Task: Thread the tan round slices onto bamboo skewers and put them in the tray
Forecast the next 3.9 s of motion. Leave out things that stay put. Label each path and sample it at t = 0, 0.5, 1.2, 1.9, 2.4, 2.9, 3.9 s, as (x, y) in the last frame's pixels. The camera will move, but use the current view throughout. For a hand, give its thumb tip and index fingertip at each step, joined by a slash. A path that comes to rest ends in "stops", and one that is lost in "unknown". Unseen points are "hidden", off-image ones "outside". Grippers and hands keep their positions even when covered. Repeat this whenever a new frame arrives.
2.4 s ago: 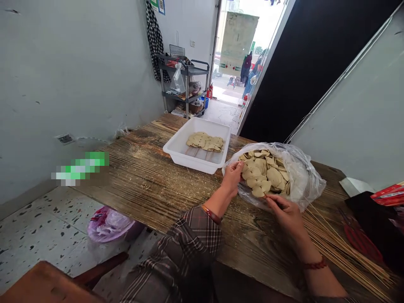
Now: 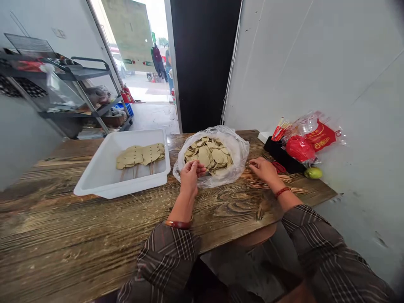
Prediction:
bamboo skewer: hidden (238, 155) (228, 186) (230, 189) (232, 189) (225, 185) (222, 183)
left hand: (198, 161)/(198, 162) (192, 163)/(194, 162) (197, 170)/(194, 167) (199, 168)/(195, 167) (189, 162)/(188, 163) (199, 162)/(194, 161) (198, 165)/(199, 162)
right hand: (251, 165)/(249, 164) (233, 151)/(229, 150) (212, 163)/(208, 166) (213, 163)/(208, 166) (212, 163)/(207, 167) (210, 173)/(204, 172) (208, 174)/(204, 176)

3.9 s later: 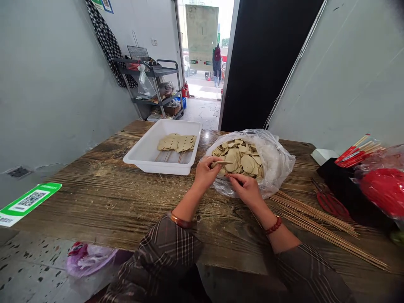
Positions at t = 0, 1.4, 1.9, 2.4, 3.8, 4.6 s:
bamboo skewer: (243, 194) (244, 196) (244, 195) (248, 202) (257, 199) (262, 196)
tan round slice: (222, 162) (227, 166) (229, 166) (232, 166) (235, 164) (244, 166)
left hand: (222, 165)/(223, 163) (223, 164)/(221, 164) (224, 166)/(224, 164) (226, 170)/(225, 160) (224, 162)/(224, 162) (230, 161)/(228, 161)
right hand: (230, 178)/(225, 178) (232, 180)/(227, 178) (232, 179)/(228, 178) (232, 178)/(230, 181) (247, 166)/(242, 166) (253, 162)/(247, 163)

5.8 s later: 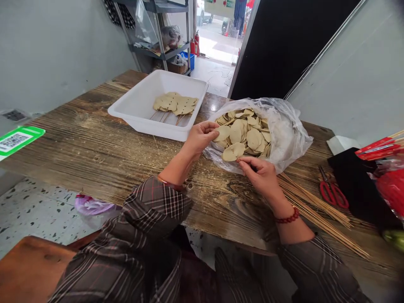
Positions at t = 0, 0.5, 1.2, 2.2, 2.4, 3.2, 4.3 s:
tan round slice: (222, 133) (222, 133) (224, 132) (225, 132) (225, 135) (231, 136) (232, 134)
left hand: (222, 134)/(221, 130) (221, 132)/(220, 128) (225, 134)/(223, 132) (228, 136)/(226, 134) (227, 135)/(224, 133) (228, 137)/(224, 133) (231, 134)/(235, 135)

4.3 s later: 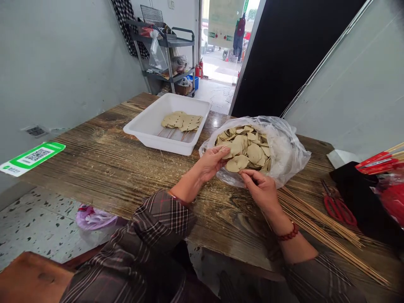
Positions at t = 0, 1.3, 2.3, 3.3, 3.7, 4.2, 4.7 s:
bamboo skewer: (244, 176) (240, 174) (265, 172) (262, 171) (263, 172) (262, 171) (246, 176)
tan round slice: (237, 164) (235, 163) (259, 156) (256, 156) (256, 157) (256, 156) (240, 169)
tan round slice: (234, 149) (234, 150) (257, 144) (254, 147) (255, 147) (254, 146) (234, 159)
left hand: (233, 149)/(236, 150) (236, 153)/(236, 153) (222, 156)/(222, 153) (226, 155)/(224, 155) (225, 157)/(224, 155) (220, 143)/(218, 144) (223, 146)/(221, 141)
right hand: (242, 175)/(237, 175) (242, 176)/(237, 174) (263, 164)/(258, 163) (261, 164)/(256, 165) (260, 164)/(256, 165) (261, 165)/(256, 165) (247, 176)/(242, 176)

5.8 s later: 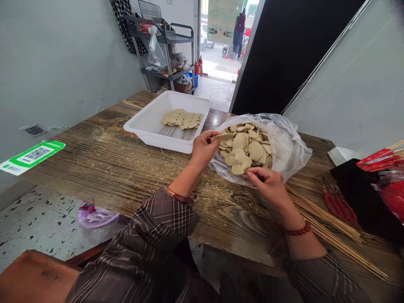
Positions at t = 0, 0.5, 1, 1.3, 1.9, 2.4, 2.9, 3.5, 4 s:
bamboo skewer: (247, 173) (247, 172) (247, 174) (246, 173) (246, 172) (246, 172) (242, 172) (239, 169) (241, 169)
tan round slice: (241, 167) (242, 165) (241, 166) (241, 166) (241, 165) (240, 165) (238, 165) (233, 162) (235, 162)
tan round slice: (222, 136) (224, 139) (224, 141) (224, 141) (226, 141) (232, 144) (230, 143) (225, 143) (230, 145)
left hand: (221, 140)/(222, 137) (223, 142)/(221, 138) (221, 139)/(218, 138) (222, 140)/(219, 138) (223, 143)/(222, 140) (228, 146)/(225, 144) (230, 141)/(235, 140) (229, 140)/(230, 137) (233, 144)/(234, 142)

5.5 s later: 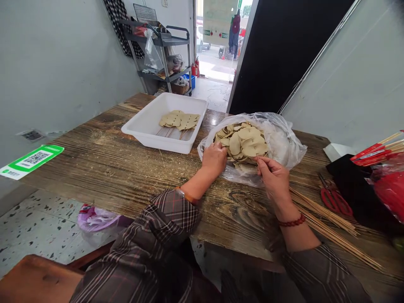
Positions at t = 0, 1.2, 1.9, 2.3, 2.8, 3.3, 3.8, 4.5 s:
bamboo skewer: (258, 158) (250, 173) stops
tan round slice: (254, 150) (244, 167) stops
tan round slice: (251, 141) (238, 160) stops
tan round slice: (248, 133) (230, 154) stops
left hand: (226, 155)/(225, 156) (220, 144)/(216, 137) (218, 143)/(216, 137) (217, 144)/(217, 137) (218, 146)/(220, 138) (220, 148)/(223, 141) (218, 141)/(217, 137) (219, 143)/(219, 138)
right hand: (259, 160)/(253, 158) (253, 174)/(248, 176) (255, 174)/(249, 174) (255, 174)/(249, 174) (254, 174)/(248, 175) (252, 174)/(246, 175) (253, 174)/(248, 173) (253, 174)/(248, 172)

